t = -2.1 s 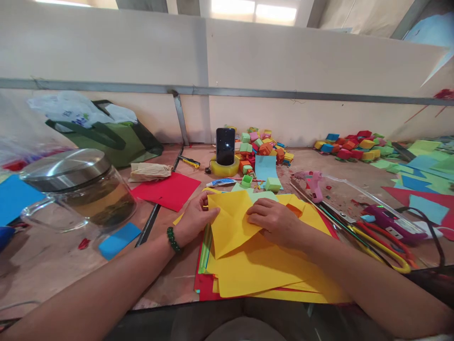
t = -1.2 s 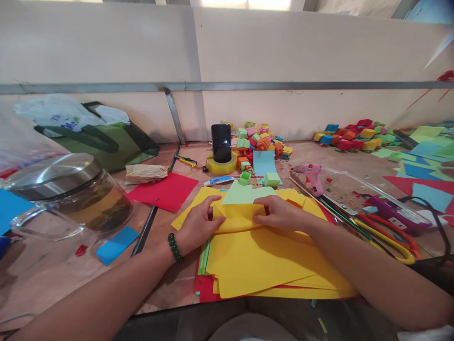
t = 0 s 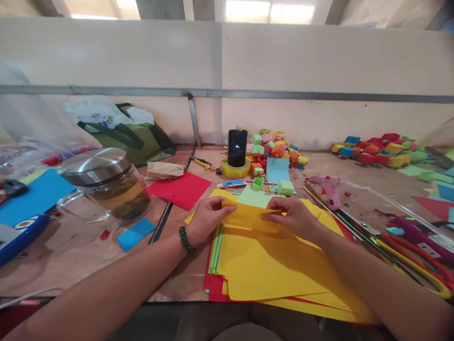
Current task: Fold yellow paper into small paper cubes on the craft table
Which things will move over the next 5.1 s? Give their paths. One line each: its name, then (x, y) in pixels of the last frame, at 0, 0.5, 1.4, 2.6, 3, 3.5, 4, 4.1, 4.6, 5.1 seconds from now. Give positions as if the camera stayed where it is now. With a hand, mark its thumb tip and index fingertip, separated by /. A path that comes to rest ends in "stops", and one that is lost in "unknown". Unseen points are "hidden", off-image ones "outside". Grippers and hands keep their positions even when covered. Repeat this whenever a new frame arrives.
creased yellow paper square: (250, 217) (248, 210) (252, 209) (252, 208) (254, 208) (255, 209) (251, 213) (250, 219) (252, 227) (249, 229)
left hand: (239, 207)/(235, 207) (236, 204)/(230, 205) (236, 201)/(230, 205) (236, 201)/(229, 204) (236, 201)/(230, 204) (236, 202)/(228, 204) (235, 208)/(229, 206) (233, 213)/(231, 206) (233, 220)/(245, 227) (249, 246)/(252, 240)
right hand: (260, 215)/(271, 216) (265, 207)/(268, 201) (270, 199)/(278, 208) (270, 197)/(275, 205) (273, 197)/(279, 205) (273, 198)/(275, 203) (264, 203)/(277, 213) (263, 210)/(278, 218) (265, 218)/(272, 225) (262, 231)/(250, 239)

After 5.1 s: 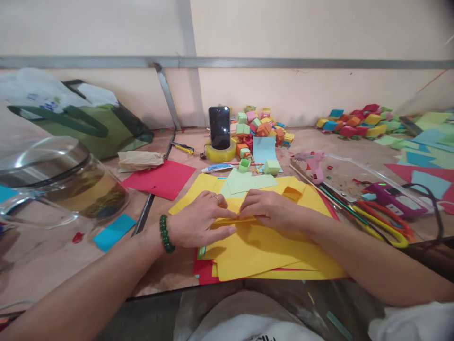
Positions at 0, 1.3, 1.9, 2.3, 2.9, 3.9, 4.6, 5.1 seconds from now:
creased yellow paper square: (236, 212) (242, 216) (244, 218) (243, 212) (242, 216) (231, 228) (245, 234) (248, 216)
left hand: (235, 230)/(239, 223) (224, 251)/(220, 242) (218, 260)/(223, 235) (216, 232)/(216, 212) (222, 211)/(218, 205) (226, 219)/(232, 189) (217, 227)/(237, 216) (227, 217)/(216, 226)
right hand: (248, 213)/(237, 222) (268, 222)/(261, 226) (275, 226)/(268, 228) (275, 228)/(269, 231) (269, 221)/(268, 226) (253, 212)/(246, 218) (276, 237)/(254, 233) (263, 221)/(267, 226)

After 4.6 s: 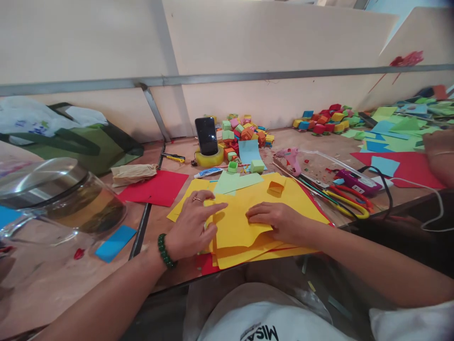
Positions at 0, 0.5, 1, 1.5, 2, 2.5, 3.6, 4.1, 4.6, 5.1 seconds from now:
creased yellow paper square: (240, 227) (240, 210) (237, 211) (240, 212) (234, 207) (234, 202) (236, 198) stops
left hand: (213, 223)/(230, 211) (222, 213)/(213, 223) (219, 216)/(210, 222) (221, 215)/(213, 219) (226, 208)/(220, 201) (222, 200)/(209, 211) (219, 200)/(201, 215) (217, 200)/(205, 214) (218, 199)/(206, 216) (218, 201)/(218, 208)
right hand: (266, 226)/(247, 225) (253, 213)/(257, 217) (245, 210)/(250, 197) (246, 214)/(259, 206) (245, 203)/(244, 191) (245, 197)/(243, 181) (249, 187)/(247, 172) (254, 184)/(254, 170) (256, 185)/(257, 171) (256, 183)/(258, 168)

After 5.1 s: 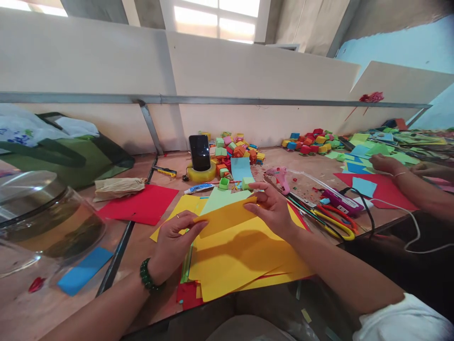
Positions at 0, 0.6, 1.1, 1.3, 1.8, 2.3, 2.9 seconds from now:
left hand: (206, 221)/(206, 229) (205, 219)/(200, 228) (205, 219)/(198, 229) (206, 219)/(198, 231) (206, 218)/(196, 235) (206, 219)/(200, 233) (205, 221)/(194, 236)

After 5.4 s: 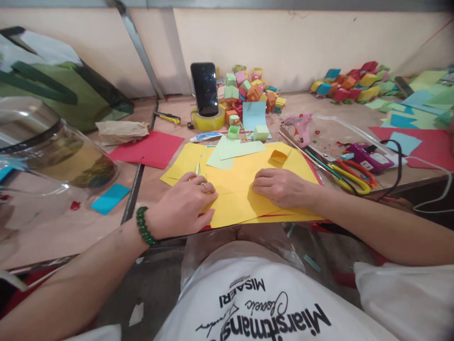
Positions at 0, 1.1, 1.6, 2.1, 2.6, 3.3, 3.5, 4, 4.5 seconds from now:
creased yellow paper square: (233, 184) (238, 185) (234, 182) (229, 181) (227, 181) (222, 162) (222, 159) (221, 159) (230, 168)
left hand: (215, 209)/(216, 209) (209, 213)/(214, 205) (209, 213)/(210, 207) (215, 201)/(211, 197) (217, 185)/(215, 174) (210, 154)/(205, 163) (208, 155)/(204, 159) (214, 163)/(210, 167) (217, 182)/(227, 185)
right hand: (259, 189)/(257, 197) (270, 188)/(266, 195) (263, 193)/(260, 195) (242, 181)/(237, 167) (236, 193)/(232, 168) (233, 158)/(241, 161) (238, 147)/(242, 153) (237, 144)/(245, 150) (240, 168)/(235, 141)

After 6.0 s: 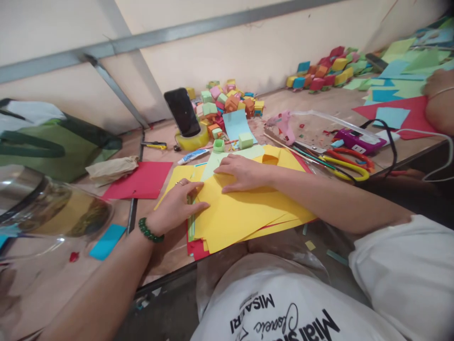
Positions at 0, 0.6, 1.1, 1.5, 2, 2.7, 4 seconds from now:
creased yellow paper square: (219, 186) (213, 187) (207, 179) (207, 184) (211, 183) (214, 183) (215, 179)
left hand: (209, 203)/(205, 188) (196, 180)/(203, 179) (195, 182)/(191, 167) (194, 188)/(193, 171) (206, 206)/(214, 207) (194, 198)/(210, 185) (199, 197)/(198, 203)
right hand: (223, 192)/(215, 174) (218, 179)/(217, 182) (224, 187)/(222, 191) (226, 189)/(228, 195) (236, 196)/(226, 201) unknown

